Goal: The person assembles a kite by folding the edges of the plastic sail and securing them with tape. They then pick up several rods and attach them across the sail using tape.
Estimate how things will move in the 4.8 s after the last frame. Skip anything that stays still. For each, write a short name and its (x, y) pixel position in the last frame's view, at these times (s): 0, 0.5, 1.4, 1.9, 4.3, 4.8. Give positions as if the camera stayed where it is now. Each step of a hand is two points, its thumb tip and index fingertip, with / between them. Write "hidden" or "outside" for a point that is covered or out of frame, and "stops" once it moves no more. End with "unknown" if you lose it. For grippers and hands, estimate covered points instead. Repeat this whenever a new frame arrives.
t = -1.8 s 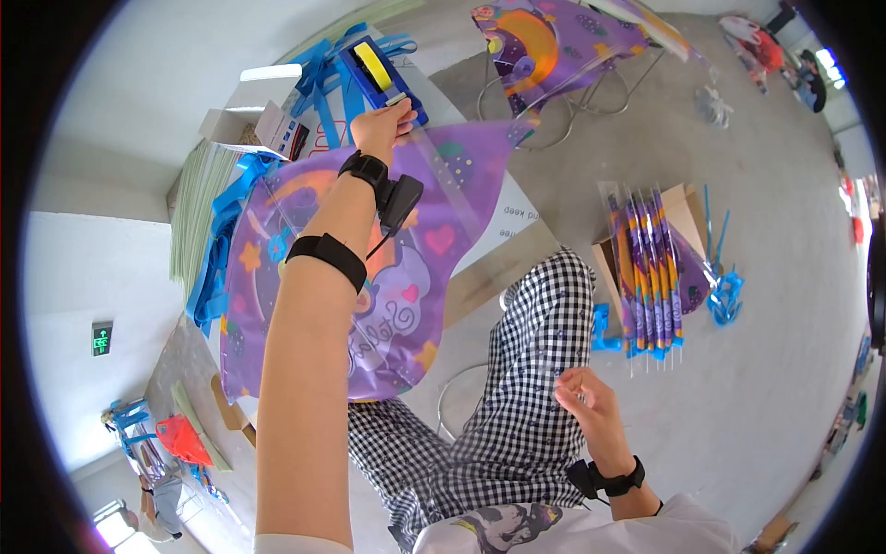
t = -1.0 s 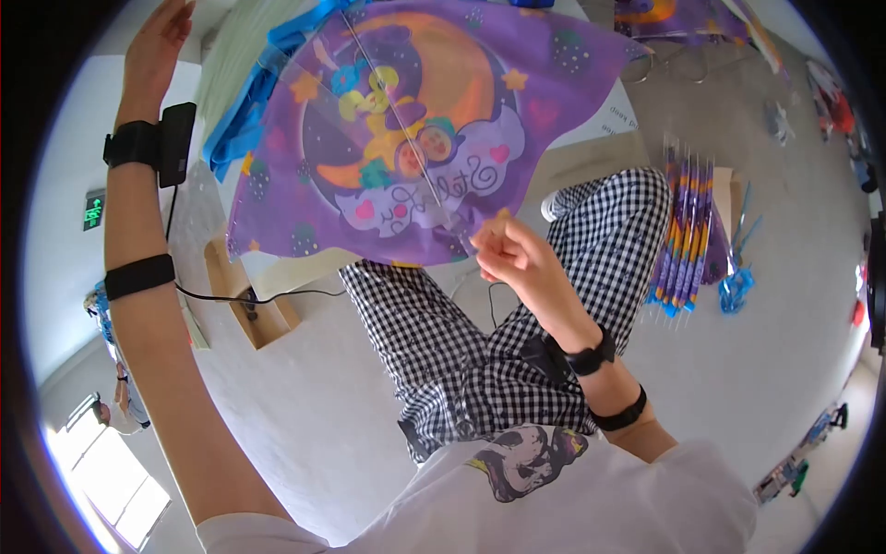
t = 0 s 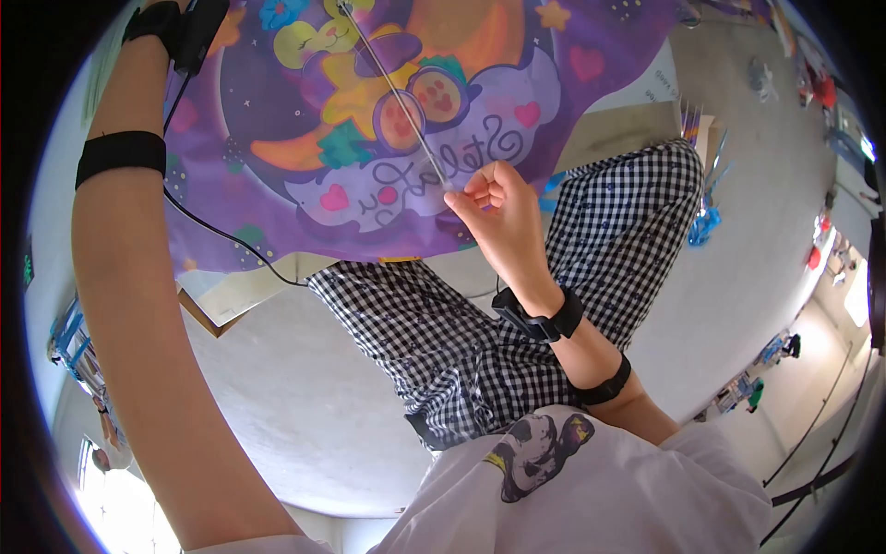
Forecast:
long clear tape strip: (377, 58) (373, 54) (349, 17) (353, 15) hidden (356, 29)

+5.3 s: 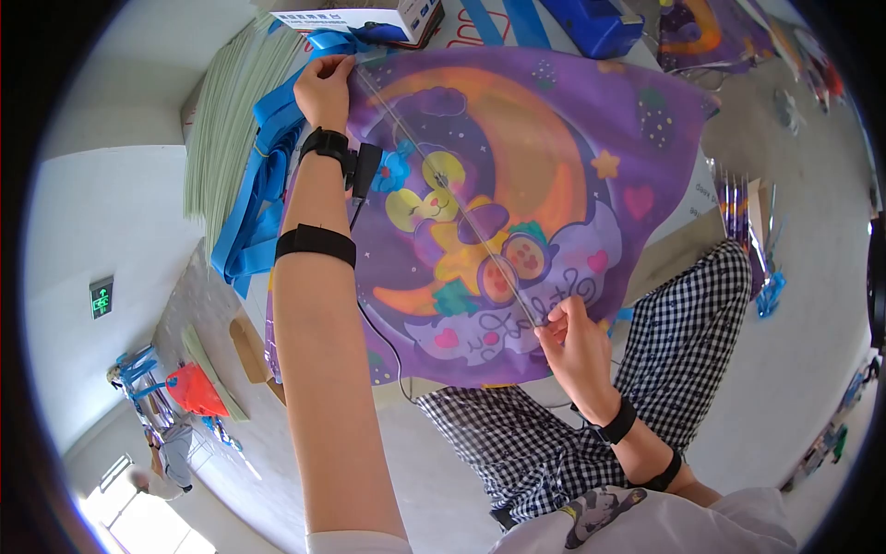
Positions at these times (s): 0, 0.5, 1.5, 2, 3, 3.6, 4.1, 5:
purple cartoon kite sail: (468, 235) (468, 235) (468, 235) (468, 235) (468, 233) (452, 370) outside outside
long clear tape strip: (446, 191) (451, 192) (468, 204) (464, 205) (451, 190) (443, 389) hidden hidden
left hand: (351, 58)/(343, 60) (354, 59)/(346, 61) (352, 63)/(343, 67) (352, 61)/(343, 64) (333, 50)/(331, 53) (184, 157)/(117, 73) unknown
right hand: (540, 331)/(557, 320) (541, 329)/(558, 318) (540, 256)/(528, 245) (372, 108)/(363, 120) (535, 303)/(517, 299) unknown

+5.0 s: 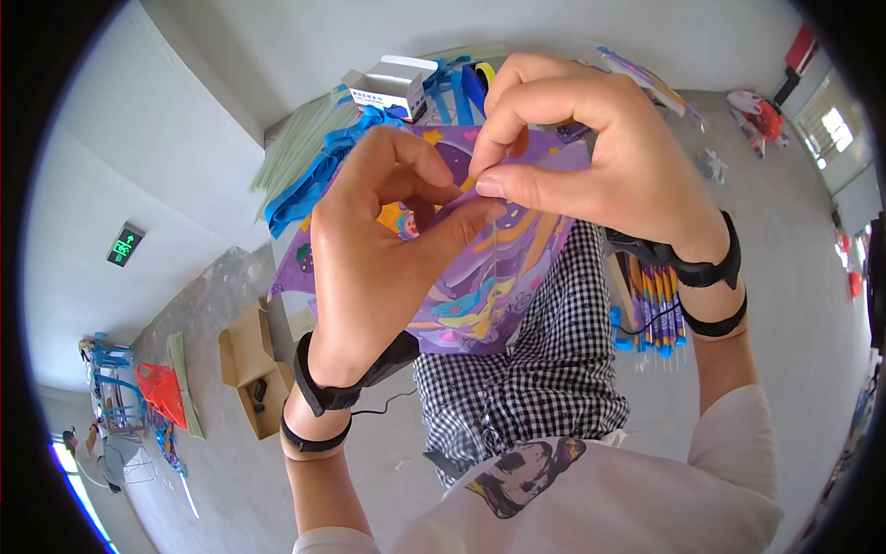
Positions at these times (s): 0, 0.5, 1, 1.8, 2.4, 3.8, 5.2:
purple cartoon kite sail: (478, 280) (481, 296) (484, 294) (470, 308) (470, 307) (490, 294) (500, 301)
short clear tape piece: hidden hidden hidden hidden (508, 100) (452, 209) (462, 160)
left hand: (481, 210)/(447, 180) (468, 222)/(452, 192) (423, 263)/(416, 243) (431, 240)/(415, 233) (438, 237)/(422, 231) (462, 263)/(451, 240) (482, 273)/(468, 253)
right hand: (496, 188)/(498, 168) (482, 215)/(491, 190) (522, 87)/(522, 93) (499, 85)/(502, 85) (508, 106)/(509, 110) (472, 192)/(458, 194) (462, 163)/(454, 160)

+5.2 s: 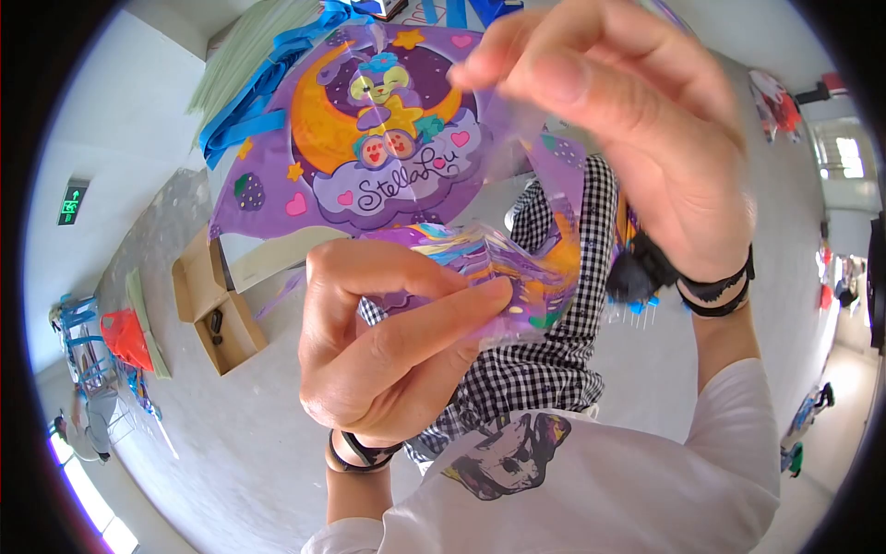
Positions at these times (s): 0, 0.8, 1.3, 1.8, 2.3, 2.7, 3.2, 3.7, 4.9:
purple cartoon kite sail: (485, 263) (483, 291) (490, 261) (537, 243) (533, 247) (517, 239) (476, 197) (385, 178) (388, 155)
long clear tape strip: hidden hidden hidden hidden hidden hidden (478, 164) (375, 136) (382, 128)
short clear tape piece: (509, 122) (558, 397) (544, 358) (588, 295) (552, 197) (517, 172) hidden hidden hidden
left hand: (494, 317)/(478, 294) (527, 402)/(523, 395) (537, 341)/(504, 337) (526, 273)/(491, 234) (531, 218)/(476, 159) (512, 194)/(461, 131) (444, 156)/(385, 84) (275, 132)/(266, 115) (246, 174)/(237, 160)
right hand: (511, 132)/(483, 114) (588, 372)/(584, 370) (585, 356)/(587, 350) (605, 359)/(575, 258) (538, 172)/(527, 150) (550, 175)/(549, 151) (498, 32)/(478, 9) (493, 70)/(485, 52) (435, 53)/(425, 33)

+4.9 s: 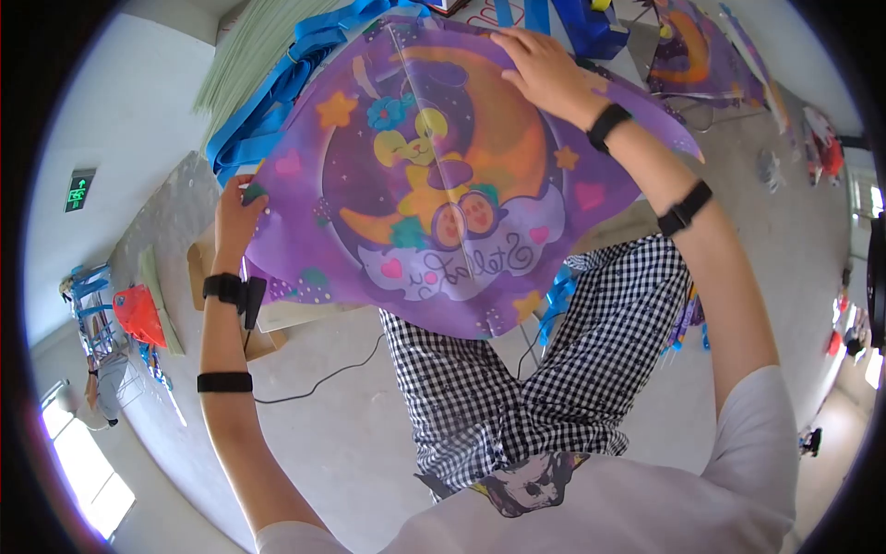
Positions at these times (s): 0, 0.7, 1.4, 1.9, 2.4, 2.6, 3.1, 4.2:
thin white rod: hidden hidden hidden hidden hidden hidden (216, 16) (598, 72)
thin white rod: hidden hidden hidden hidden hidden hidden (216, 49) (585, 77)
left hand: (265, 199)/(254, 179) (444, 193)/(448, 143) (238, 82)/(239, 83) (239, 73)/(240, 73) (214, 85)/(212, 83) (212, 77)/(211, 78) (192, 75)/(196, 78) (548, 204)/(545, 209)
right hand: (510, 71)/(500, 42) (542, 196)/(542, 159) (561, 157)/(554, 153) (564, 157)/(558, 156) (558, 163)/(556, 161) (557, 164)/(555, 161) (566, 161)/(560, 159) (578, 144)/(554, 134)

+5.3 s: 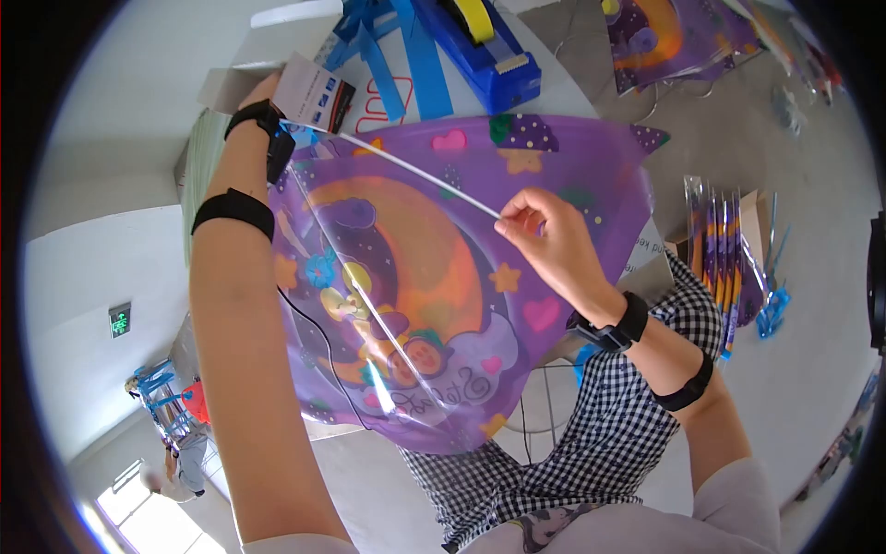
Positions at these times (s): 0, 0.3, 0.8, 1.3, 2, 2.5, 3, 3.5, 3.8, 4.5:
thin white rod: (443, 186) (440, 175) (443, 169) (462, 170) (464, 130) (476, 130) (447, 156) outside outside outside
thin white rod: (443, 187) (441, 177) (458, 191) (483, 201) stops
small translucent rod connector: hidden hidden hidden hidden hidden hidden (176, 142) outside outside outside
left hand: (298, 73)/(298, 73) (297, 77)/(290, 74) (247, 85)/(247, 88) (218, 124)/(226, 112) (288, 72)/(280, 74) (263, 81)/(264, 83) (166, 140)/(184, 140) outside outside outside
right hand: (504, 225)/(514, 220) (514, 209)/(521, 206) (518, 202)/(519, 195) (547, 237)/(545, 234) (566, 206)/(564, 206) (563, 204)/(562, 206) (577, 262)/(571, 255) outside outside outside

